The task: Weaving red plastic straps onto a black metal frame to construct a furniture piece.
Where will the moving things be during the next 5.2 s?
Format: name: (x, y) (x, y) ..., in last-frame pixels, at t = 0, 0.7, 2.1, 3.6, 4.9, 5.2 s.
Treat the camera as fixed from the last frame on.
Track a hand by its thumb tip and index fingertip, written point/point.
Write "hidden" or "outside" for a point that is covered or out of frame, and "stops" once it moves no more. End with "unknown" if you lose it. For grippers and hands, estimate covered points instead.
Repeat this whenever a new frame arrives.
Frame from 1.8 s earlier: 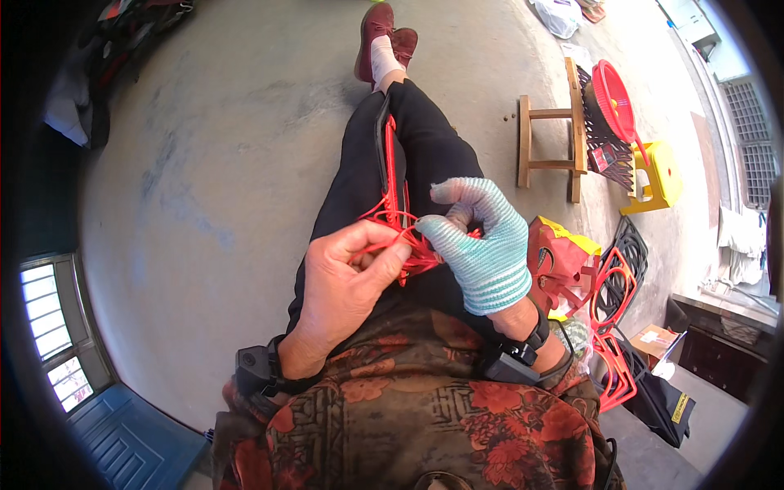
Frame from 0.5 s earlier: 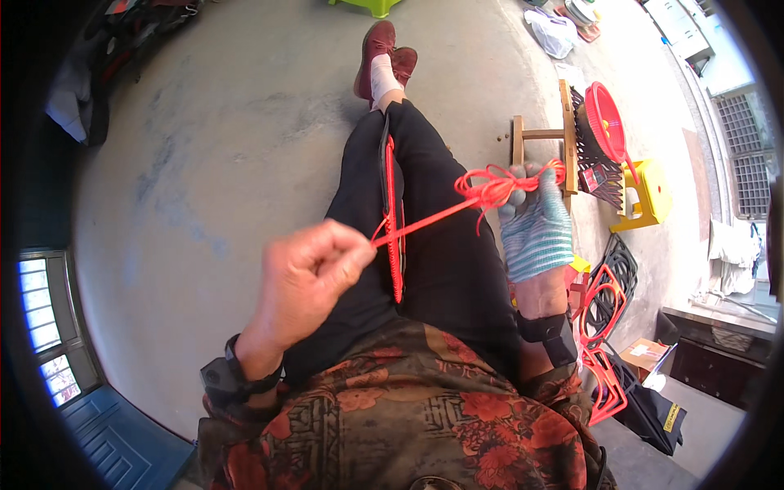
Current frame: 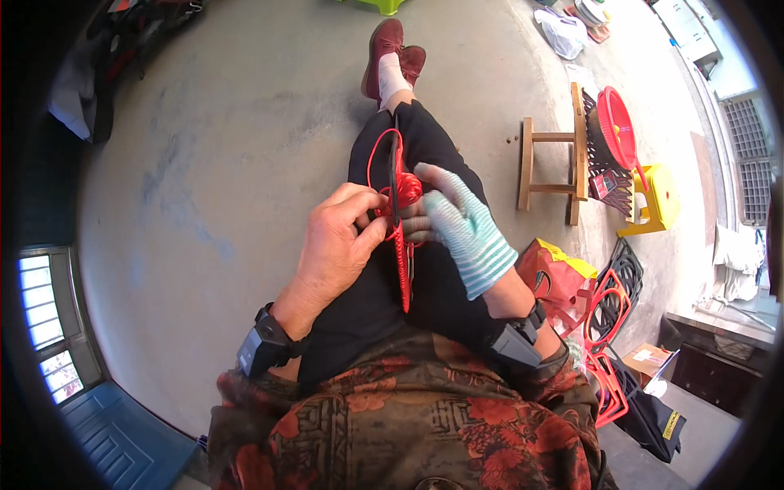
bundle of red plastic strap: (405, 196) (293, 260) (517, 212) (503, 353) hidden hidden
black metal frame partly wrapped in red: (401, 220) (401, 220) (401, 220) (401, 220) (377, 206) (383, 209)
left hand: (384, 221)/(384, 207) (301, 242)/(305, 244) outside (324, 222)/(400, 233) (362, 240)/(366, 228) (360, 249)/(363, 253)
right hand: (424, 197)/(416, 177) (443, 336)/(434, 315) (615, 217)/(575, 203) (552, 288)/(483, 334) (369, 299)/(395, 272) (381, 296)/(401, 267)

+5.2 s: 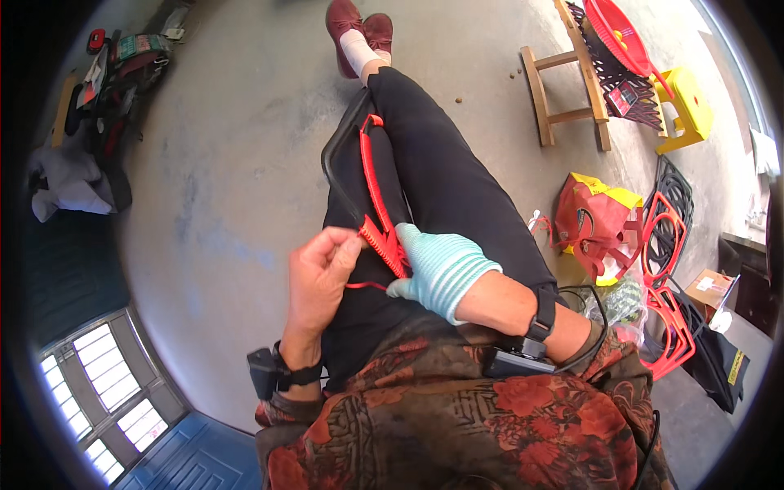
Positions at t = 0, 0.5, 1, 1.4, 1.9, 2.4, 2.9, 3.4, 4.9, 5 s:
bundle of red plastic strap: hidden (567, 176) (368, 192) (265, 321) (310, 252) (323, 244) (385, 179) (455, 210) (447, 204) (443, 165)
left hand: (355, 239)/(363, 241) (320, 283)/(346, 283) (365, 203)/(369, 177) (225, 342)/(252, 311) (322, 240)/(327, 224) (344, 227)/(334, 205) (361, 211)/(356, 186) (363, 252)/(368, 245) (256, 292)/(277, 232) (289, 231)/(304, 185)
right hand: (394, 279)/(411, 244) (601, 106)/(574, 104) (367, 171)/(368, 159) (367, 233)/(352, 118) (454, 341)/(438, 348) (548, 299)/(521, 300) (400, 175)/(400, 168) (440, 205)/(438, 156) (454, 160)/(445, 151) (446, 149)/(441, 134)

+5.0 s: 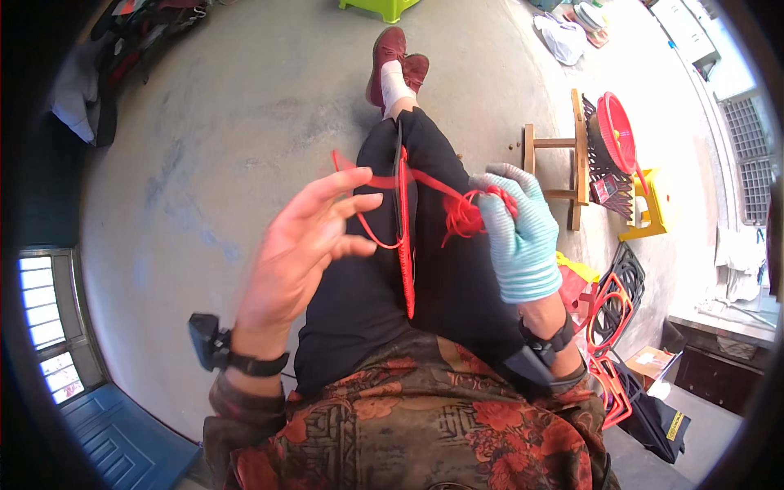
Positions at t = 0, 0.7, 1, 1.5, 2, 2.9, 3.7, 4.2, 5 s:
bundle of red plastic strap: (473, 211) (358, 213) (207, 367) (391, 248) (333, 198) (539, 320) (470, 238) (385, 218) (381, 269)
left hand: (343, 227)/(362, 190) (341, 203)/(356, 194) (158, 342)/(185, 339) (400, 254)/(388, 248) (333, 216)/(334, 201) (294, 236)/(340, 254) (345, 231)/(371, 206) (362, 210)/(373, 199) (396, 246)/(385, 235)
right hand: (480, 199)/(478, 186) (434, 205)/(446, 171) (376, 263)/(376, 226) (465, 340)/(451, 341) (448, 212)/(449, 188) (550, 274)/(524, 274) (497, 180)/(483, 181) (450, 196)/(446, 178) (435, 295)/(428, 302)

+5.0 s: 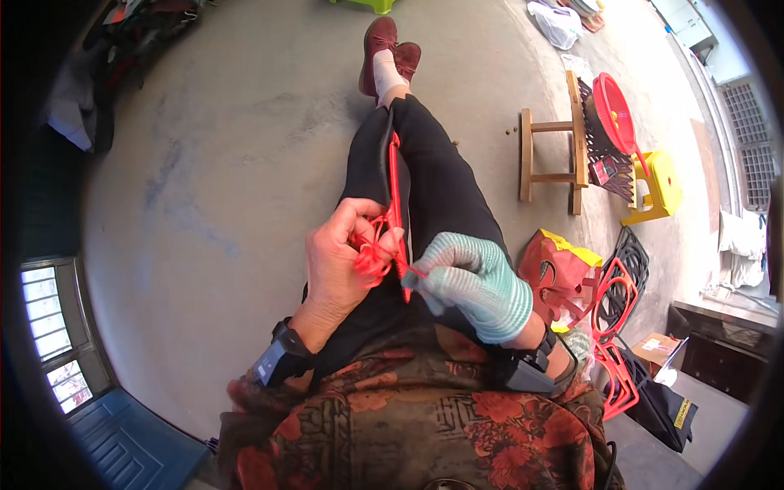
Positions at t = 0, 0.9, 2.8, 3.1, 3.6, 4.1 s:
bundle of red plastic strap: (374, 251) (388, 193) (563, 208) (538, 160) (406, 191) (270, 191)
left hand: (390, 229)/(378, 218) (361, 205)/(361, 174) (350, 286)/(349, 309) (301, 197)/(337, 171) (385, 216)/(390, 200) (221, 190)/(243, 177)
right hand: (428, 275)/(422, 283) (419, 209)/(426, 203) (616, 166)/(599, 169) (563, 136)/(544, 131) (417, 195)/(418, 167) (398, 200)/(433, 124)

